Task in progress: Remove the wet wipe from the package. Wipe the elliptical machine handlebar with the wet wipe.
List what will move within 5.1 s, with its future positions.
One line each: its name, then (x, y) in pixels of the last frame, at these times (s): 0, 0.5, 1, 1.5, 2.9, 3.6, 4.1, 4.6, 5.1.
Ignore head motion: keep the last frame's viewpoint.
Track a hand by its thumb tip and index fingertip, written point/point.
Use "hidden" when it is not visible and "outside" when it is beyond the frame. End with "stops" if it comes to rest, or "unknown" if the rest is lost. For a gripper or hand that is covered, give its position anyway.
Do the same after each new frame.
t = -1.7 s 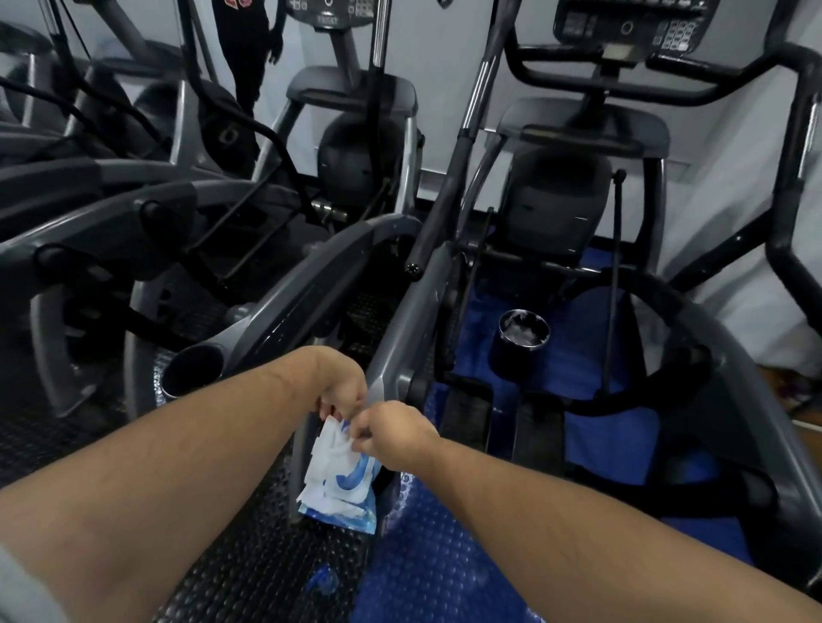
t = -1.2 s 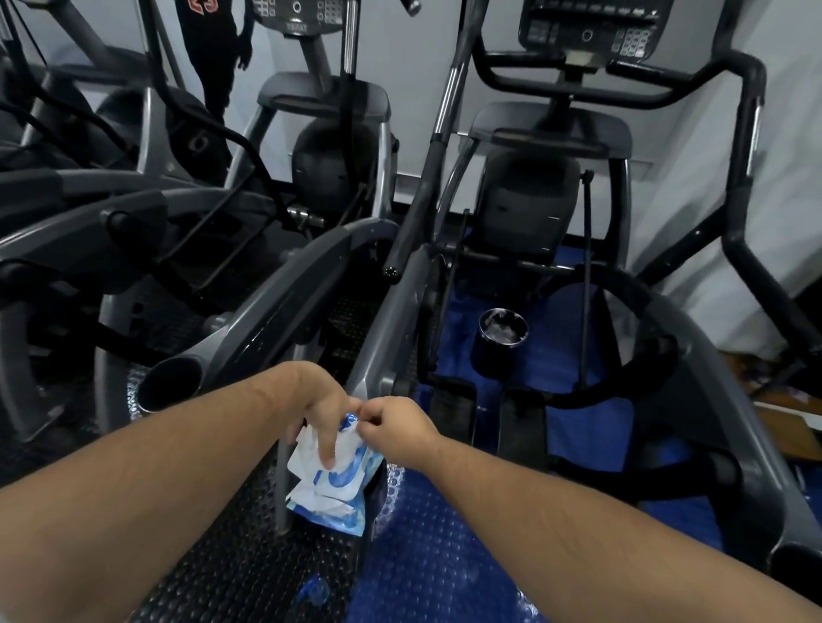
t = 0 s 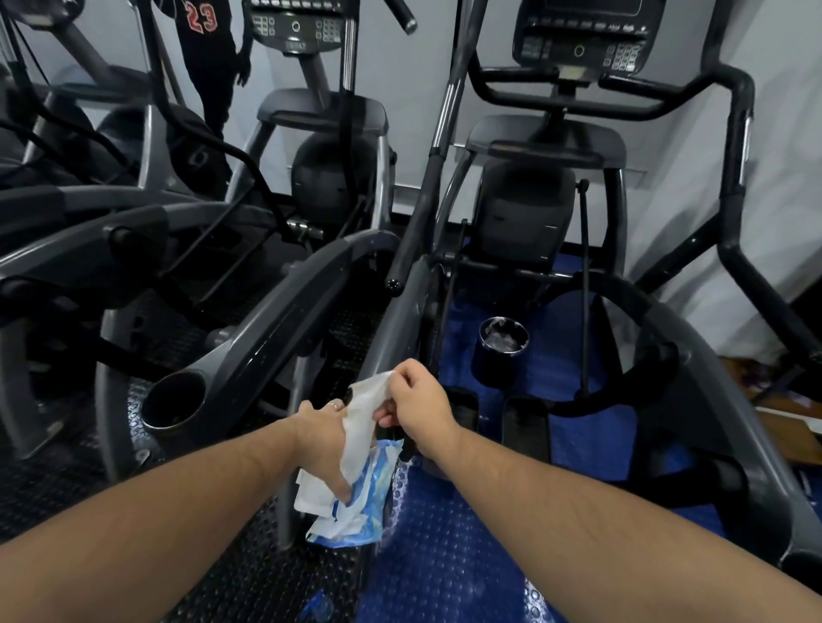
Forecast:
white wet wipe: (363, 417) (380, 402) (382, 380) (399, 348) (394, 252) (398, 270) (413, 218) (403, 231) (409, 224)
left hand: (354, 505)/(353, 445) (381, 471)/(387, 429) (382, 385)/(373, 390) (392, 341)/(394, 347) (355, 227)/(384, 263) (377, 224)/(403, 246) (382, 222)/(389, 233) (388, 215)/(380, 222) (424, 223)/(404, 226)
right hand: (398, 379)/(392, 389) (404, 363)/(398, 375) (417, 351)/(405, 359) (430, 331)/(429, 322) (407, 274)/(387, 259) (409, 274)/(390, 267) (424, 232)/(406, 218) (411, 246)/(396, 247) (418, 238)/(404, 230)

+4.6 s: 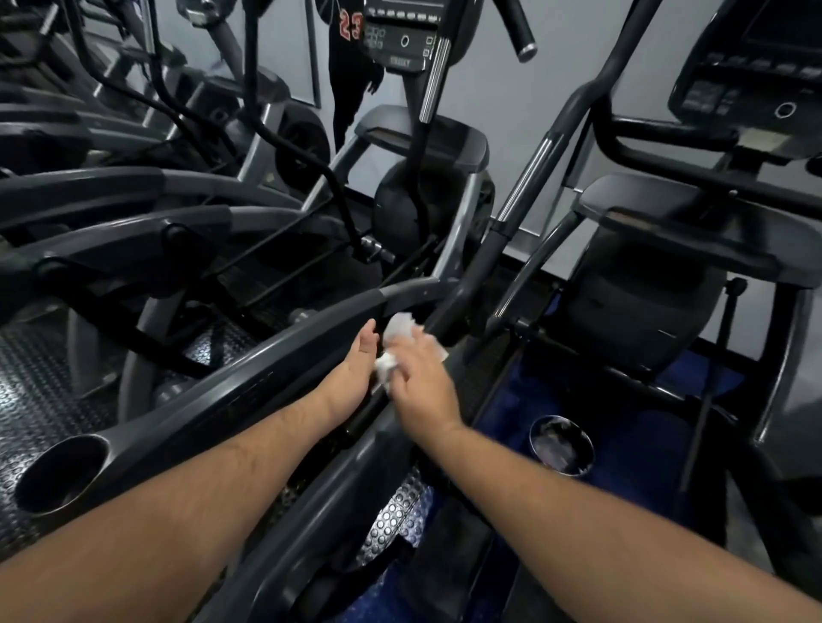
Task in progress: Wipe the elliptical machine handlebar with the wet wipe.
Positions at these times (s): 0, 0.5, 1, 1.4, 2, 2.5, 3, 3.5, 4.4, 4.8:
white wet wipe: (397, 344) (421, 326) (487, 231) (446, 294) (449, 301) (398, 379) (414, 339) (494, 238) (434, 343) (434, 352)
left hand: (368, 325)/(374, 319) (416, 353)/(406, 333) (404, 376)/(401, 336) (406, 353)/(401, 333) (383, 339)/(384, 315) (374, 340)/(382, 312) (392, 308)/(408, 334) (424, 339)/(416, 320) (414, 311)/(421, 310) (425, 338)/(435, 340)
right hand: (397, 372)/(383, 361) (427, 349)/(412, 332) (490, 248)/(482, 224) (437, 310)/(435, 309) (454, 321)/(434, 313) (363, 413)/(345, 396) (410, 362)/(400, 342) (489, 262)/(489, 233) (407, 357)/(406, 330) (412, 381)/(401, 365)

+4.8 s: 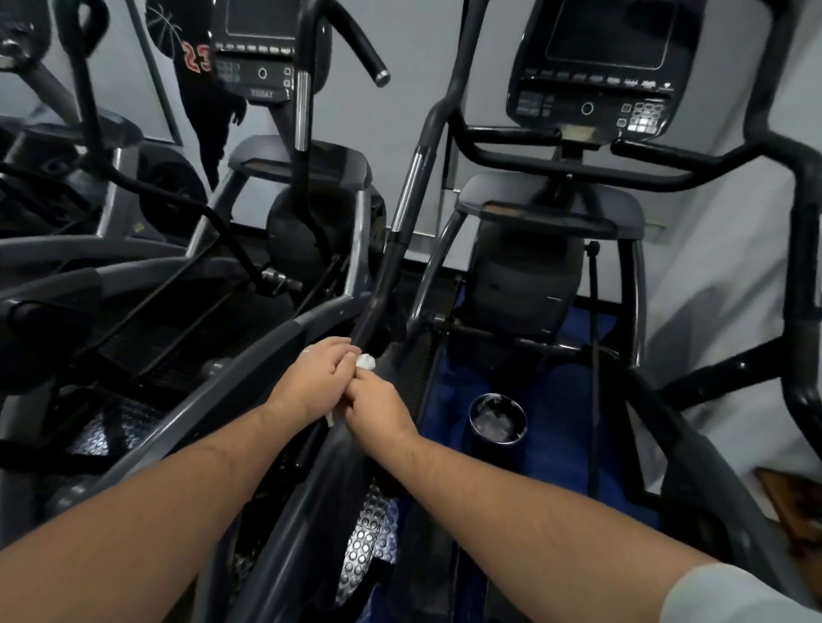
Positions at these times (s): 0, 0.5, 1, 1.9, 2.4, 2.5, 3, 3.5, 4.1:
white wet wipe: (363, 365) (439, 379) (594, 373) (796, 351) outside outside (807, 388) (797, 339) outside
left hand: (351, 354)/(362, 353) (445, 386)/(447, 376) (582, 371)/(581, 382) (795, 448)/(775, 425) (789, 442)/(785, 434) (812, 438)/(818, 446) (796, 425)/(818, 391) (792, 373)/(805, 343) (817, 442)/outside
right hand: (349, 398)/(335, 386) (446, 390)/(443, 369) (601, 382)/(593, 384) (813, 352)/(802, 326) (807, 427)/(794, 419) (807, 428)/(808, 415) (785, 400)/(801, 398) (799, 352)/(812, 345) outside/(816, 443)

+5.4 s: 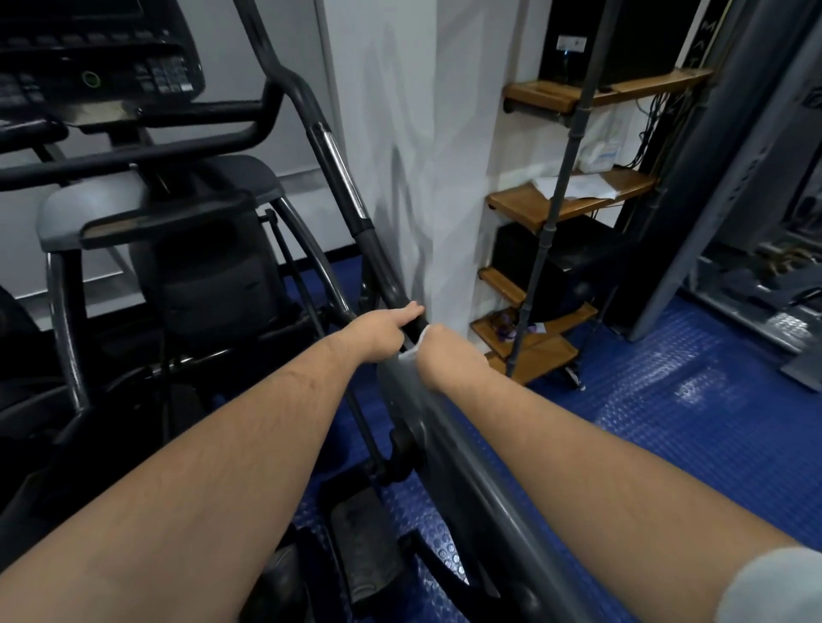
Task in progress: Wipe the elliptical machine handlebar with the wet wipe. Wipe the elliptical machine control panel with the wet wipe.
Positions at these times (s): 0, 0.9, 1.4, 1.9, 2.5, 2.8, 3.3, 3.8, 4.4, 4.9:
white wet wipe: (415, 347) (467, 413) (463, 409) (406, 334) (375, 275) (366, 254) (337, 196) (302, 116) (343, 203) (314, 140)
left hand: (384, 337)/(419, 307) (439, 333)/(423, 307) (417, 308)/(415, 300) (398, 291)/(407, 301) (368, 286)/(368, 286) (352, 258)/(360, 262) (317, 220)/(315, 212) (284, 145)/(294, 161) (314, 138)/(317, 156) (293, 128)/(306, 153)
right hand: (425, 357)/(429, 354) (487, 438)/(487, 418) (475, 420)/(483, 414) (407, 344)/(410, 326) (379, 285)/(387, 283) (372, 261)/(379, 255) (340, 203)/(356, 194) (301, 114)/(320, 118) (343, 211)/(361, 208) (321, 148)/(334, 143)

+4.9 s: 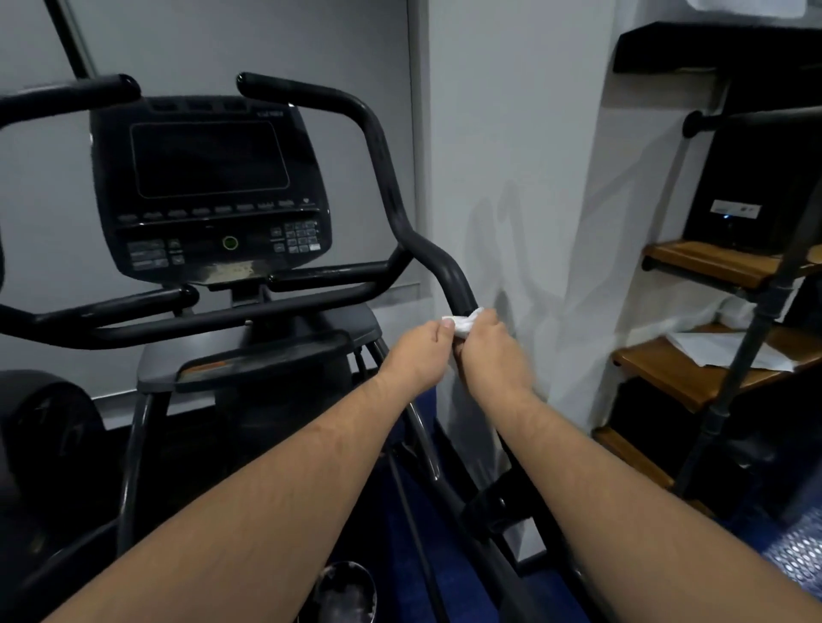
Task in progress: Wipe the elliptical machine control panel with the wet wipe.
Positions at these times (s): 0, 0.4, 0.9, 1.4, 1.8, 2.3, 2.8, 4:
white wet wipe: (460, 324) (435, 276) (406, 257) (391, 249) (378, 239) (337, 268) (286, 267) (278, 267)
left hand: (445, 317)/(450, 339) (392, 310)/(393, 335) (355, 305)/(345, 296) (296, 285)/(273, 261) (286, 295)/(273, 259) (280, 292)/(277, 260) (278, 300)/(279, 264) (261, 306)/(260, 254)
right hand: (468, 334)/(482, 327) (448, 285)/(465, 278) (430, 267)/(433, 263) (404, 256)/(414, 259) (399, 246)/(408, 238) (338, 273)/(352, 267) (301, 268)/(297, 272) (307, 288)/(284, 262)

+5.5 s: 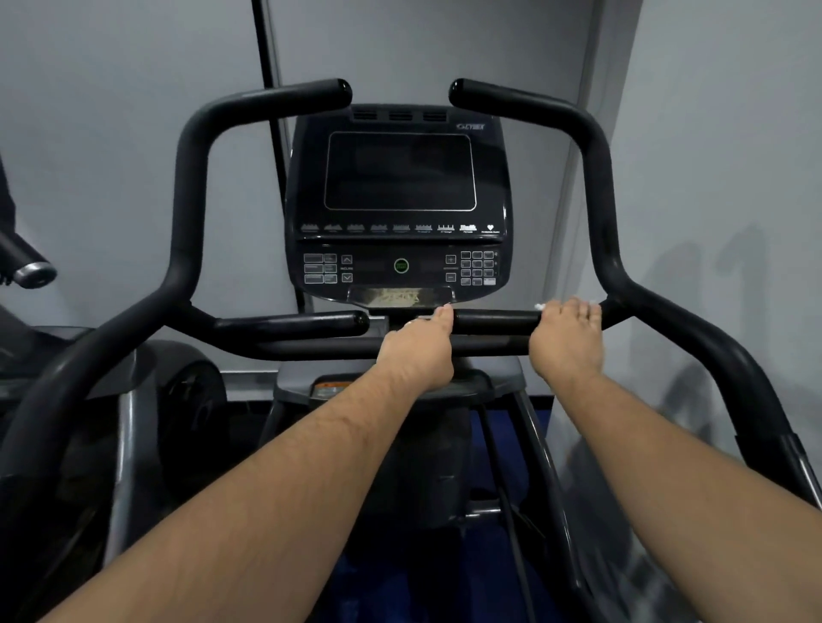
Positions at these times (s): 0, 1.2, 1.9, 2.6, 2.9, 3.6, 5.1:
white wet wipe: (539, 308) (299, 308) (312, 315) (324, 322) (306, 315) hidden (250, 260)
left hand: (431, 356)/(445, 303) (131, 360)/(141, 342) (186, 300)/(162, 316) (180, 298)/(165, 309) (180, 300)/(166, 311) (181, 299)/(164, 316) (181, 301)/(153, 276)
right hand: (556, 332)/(560, 308) (303, 332)/(314, 298) (234, 352)/(225, 305) (331, 329)/(327, 302) (315, 329)/(320, 312) (219, 330)/(225, 319) (266, 264)/(245, 255)

